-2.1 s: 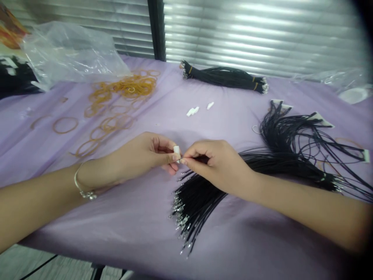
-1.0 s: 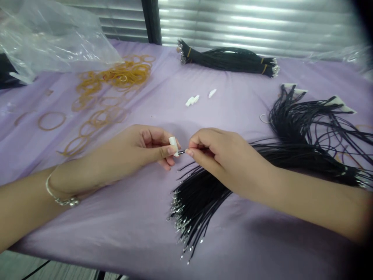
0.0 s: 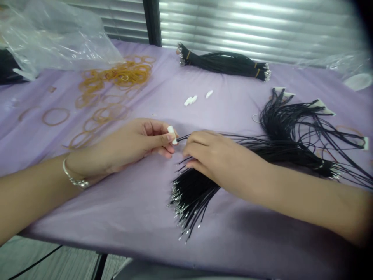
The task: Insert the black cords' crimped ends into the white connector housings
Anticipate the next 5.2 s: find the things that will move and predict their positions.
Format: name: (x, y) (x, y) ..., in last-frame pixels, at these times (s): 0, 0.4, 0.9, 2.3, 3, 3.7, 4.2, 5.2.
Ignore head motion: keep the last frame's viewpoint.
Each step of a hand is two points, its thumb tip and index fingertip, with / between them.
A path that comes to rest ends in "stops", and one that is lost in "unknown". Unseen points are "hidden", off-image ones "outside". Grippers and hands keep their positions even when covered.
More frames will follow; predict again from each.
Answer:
white connector housing: (173, 135) (174, 138) (176, 148) (175, 142) (174, 144) (176, 149) (176, 141) (175, 143)
black cords with crimped ends: (248, 138) (251, 139) (266, 135) (272, 144) (254, 139) (259, 140) stops
left hand: (180, 142)/(178, 148) (181, 143)/(178, 150) (181, 153)/(181, 160) (182, 148)/(179, 155) (180, 147)/(176, 157) (182, 154)/(182, 161) (182, 145)/(182, 145) (184, 147)/(183, 147)
right hand: (193, 159)/(188, 163) (199, 157)/(195, 161) (196, 140)/(196, 148) (193, 148)/(190, 149) (206, 159)/(199, 166) (193, 143)/(193, 146) (197, 159)/(194, 166) (195, 160)/(193, 166)

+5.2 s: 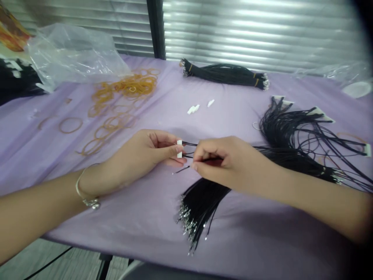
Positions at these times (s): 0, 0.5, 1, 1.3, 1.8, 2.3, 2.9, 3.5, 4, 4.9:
black cords with crimped ends: (259, 148) (260, 147) (256, 149) (270, 151) (255, 149) (266, 149) (256, 149) (253, 150) stops
left hand: (188, 153)/(187, 153) (187, 156)/(184, 158) (187, 155)/(185, 158) (185, 155)/(186, 156) (186, 159)/(187, 158) (186, 156)/(185, 155) (185, 156)/(188, 158) (184, 156)/(189, 157) (185, 160)/(191, 158) (187, 160)/(189, 159)
right hand: (198, 165)/(196, 170) (204, 159)/(207, 167) (200, 158)/(202, 167) (197, 155)/(192, 159) (197, 161)/(195, 167) (195, 162)/(198, 165) (206, 160)/(207, 162) (199, 161)/(198, 162) (197, 162)/(196, 163) (193, 163)/(193, 164)

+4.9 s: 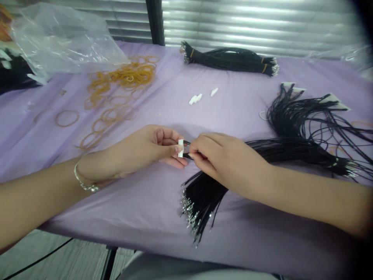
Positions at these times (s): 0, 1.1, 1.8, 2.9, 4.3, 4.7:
white connector housing: (181, 148) (180, 146) (180, 147) (179, 149) (181, 152) (188, 156)
black cords with crimped ends: (259, 142) (270, 138) (271, 137) (268, 139) (267, 139) (267, 142)
right hand: (196, 155)/(196, 157) (201, 157)/(198, 164) (204, 141)/(205, 149) (204, 144)/(204, 153) (198, 147)/(198, 153) (196, 146)/(196, 153)

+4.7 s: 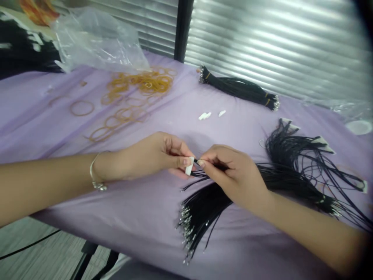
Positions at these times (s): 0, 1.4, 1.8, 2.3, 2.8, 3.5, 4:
white connector housing: (189, 166) hidden hidden (345, 148) stops
white connector housing: (222, 113) (222, 113) (220, 111) (199, 148) (186, 142) (192, 147) (192, 148)
black cords with crimped ends: (265, 167) outside hidden hidden hidden hidden hidden
left hand: (196, 162)/(199, 165) (211, 207)/(219, 211) (196, 136)/(196, 158) (200, 153)/(202, 155) (191, 134)/(189, 143) (198, 150)/(198, 150) (199, 150)/(195, 153)
right hand: (203, 159)/(201, 165) outside/(371, 154) (221, 112)/(215, 108) (190, 155)/(204, 153) (203, 199)/(203, 201) (200, 179)/(200, 182) (202, 185)/(199, 190)

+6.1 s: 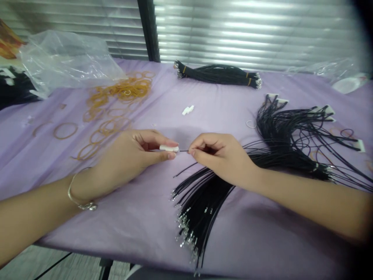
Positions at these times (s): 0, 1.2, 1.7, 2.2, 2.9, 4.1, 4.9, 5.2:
white connector housing: hidden (172, 143) (174, 148) (169, 138) (173, 146) (171, 144) (173, 146) (174, 151)
black cords with crimped ends: (251, 145) (252, 144) (252, 143) (243, 142) (247, 142) (245, 144) (252, 140) (254, 142)
right hand: (193, 154)/(191, 158) (193, 154)/(192, 158) (191, 157)/(191, 161) (189, 162)/(184, 160) (191, 153)/(192, 156) (189, 173)/(189, 175) (193, 159)/(191, 162) (190, 151)/(190, 155)

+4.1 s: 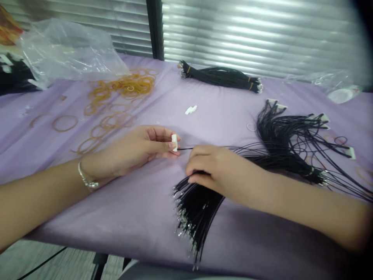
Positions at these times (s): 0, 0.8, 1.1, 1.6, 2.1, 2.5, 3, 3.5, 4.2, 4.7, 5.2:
white connector housing: (174, 142) (176, 145) (177, 150) (177, 151) (173, 143) (175, 141) (179, 152) (178, 154) (179, 156) (179, 159) (174, 146)
black cords with crimped ends: (248, 145) (254, 142) (255, 145) (247, 145) (238, 144) (251, 142) (260, 142) (256, 142) (255, 143) (253, 144) (243, 147)
left hand: (179, 151)/(181, 147) (180, 150)/(180, 146) (180, 154)/(183, 152) (182, 156)/(182, 156) (179, 149)/(179, 146) (181, 144)/(181, 144) (184, 155)/(186, 155) (183, 157)/(186, 160) (185, 157)/(189, 159) (186, 161)/(190, 164) (181, 150)/(182, 155)
right hand: (191, 172)/(190, 174) (196, 158)/(194, 161) (193, 150)/(192, 154) (188, 156)/(188, 158) (192, 179)/(195, 185) (194, 163)/(189, 163) (198, 147)/(200, 153) (193, 150)/(193, 155) (197, 156)/(194, 160) (193, 156)/(193, 163) (198, 168)/(192, 171)

